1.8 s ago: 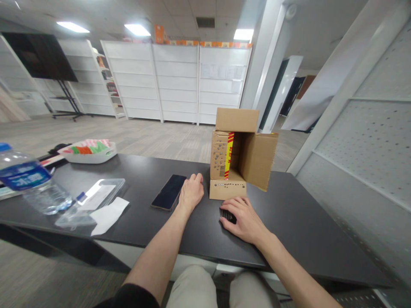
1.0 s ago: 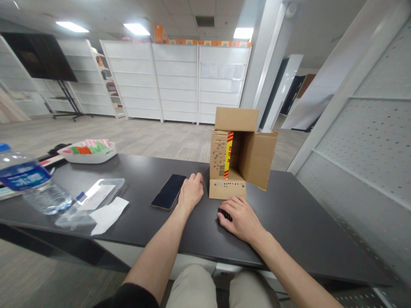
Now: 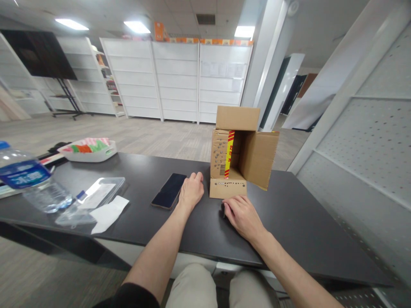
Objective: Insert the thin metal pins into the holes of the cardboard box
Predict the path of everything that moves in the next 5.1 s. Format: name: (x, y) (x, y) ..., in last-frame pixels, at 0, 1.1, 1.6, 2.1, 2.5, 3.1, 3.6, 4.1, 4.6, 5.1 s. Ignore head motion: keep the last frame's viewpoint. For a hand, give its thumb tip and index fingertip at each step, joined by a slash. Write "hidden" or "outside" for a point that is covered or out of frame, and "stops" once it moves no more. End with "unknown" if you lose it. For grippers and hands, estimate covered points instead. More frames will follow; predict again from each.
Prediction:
thin metal pin: hidden (232, 195) (228, 184) (226, 180) (226, 180) (225, 181) stops
right hand: (226, 204)/(223, 207) (236, 196)/(230, 198) (233, 184)/(229, 186) (231, 179)/(228, 180) (231, 180)/(226, 181) (229, 181)/(225, 181) stops

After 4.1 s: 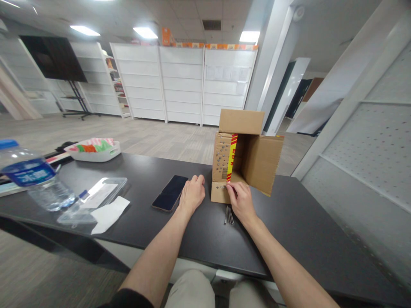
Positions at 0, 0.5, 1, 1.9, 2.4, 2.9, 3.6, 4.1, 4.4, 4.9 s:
right hand: (228, 187)/(225, 187) (228, 186)/(226, 188) (228, 186)/(227, 188) (228, 187)/(227, 188) (229, 189)/(227, 189) (232, 199)/(228, 199) (228, 225)/(225, 211) (228, 225)/(225, 212) (229, 225)/(225, 212) (225, 223)/(221, 211)

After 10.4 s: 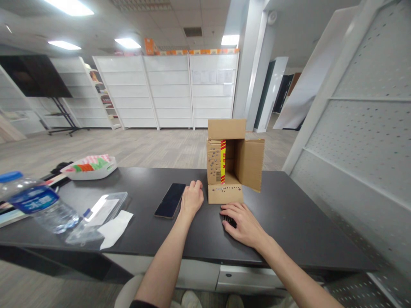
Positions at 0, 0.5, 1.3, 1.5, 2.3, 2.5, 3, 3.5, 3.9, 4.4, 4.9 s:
right hand: (226, 222)/(219, 216) (226, 221)/(219, 215) (224, 216)/(219, 213) (225, 215)/(218, 213) (230, 195)/(224, 194) (229, 190)/(224, 190) (228, 190)/(222, 188) (228, 189)/(223, 188) (225, 191)/(221, 189) stops

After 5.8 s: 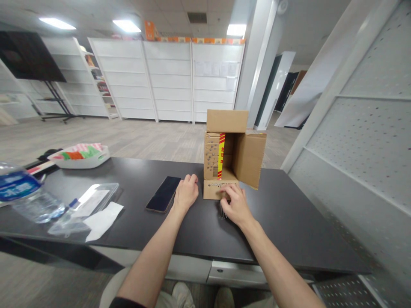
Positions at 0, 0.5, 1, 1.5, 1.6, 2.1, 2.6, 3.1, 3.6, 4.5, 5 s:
right hand: (225, 199)/(219, 194) (223, 208)/(214, 205) (220, 209)/(213, 212) (218, 205)/(213, 208) (218, 202)/(215, 204) (227, 190)/(227, 190) (227, 185)/(227, 185) (226, 186)/(224, 185) (227, 185)/(223, 185) (226, 191)/(221, 187) (223, 207)/(216, 205)

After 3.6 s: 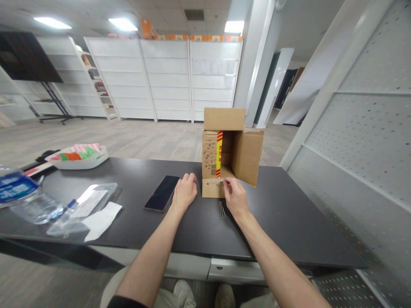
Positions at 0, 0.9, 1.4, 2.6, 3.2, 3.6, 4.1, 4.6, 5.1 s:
right hand: (225, 183)/(221, 183) (225, 189)/(220, 185) (222, 205)/(215, 203) (218, 207)/(213, 209) (228, 186)/(228, 185) (229, 182)/(228, 182) (228, 182)/(227, 183) (226, 183)/(223, 185) (225, 184)/(221, 184)

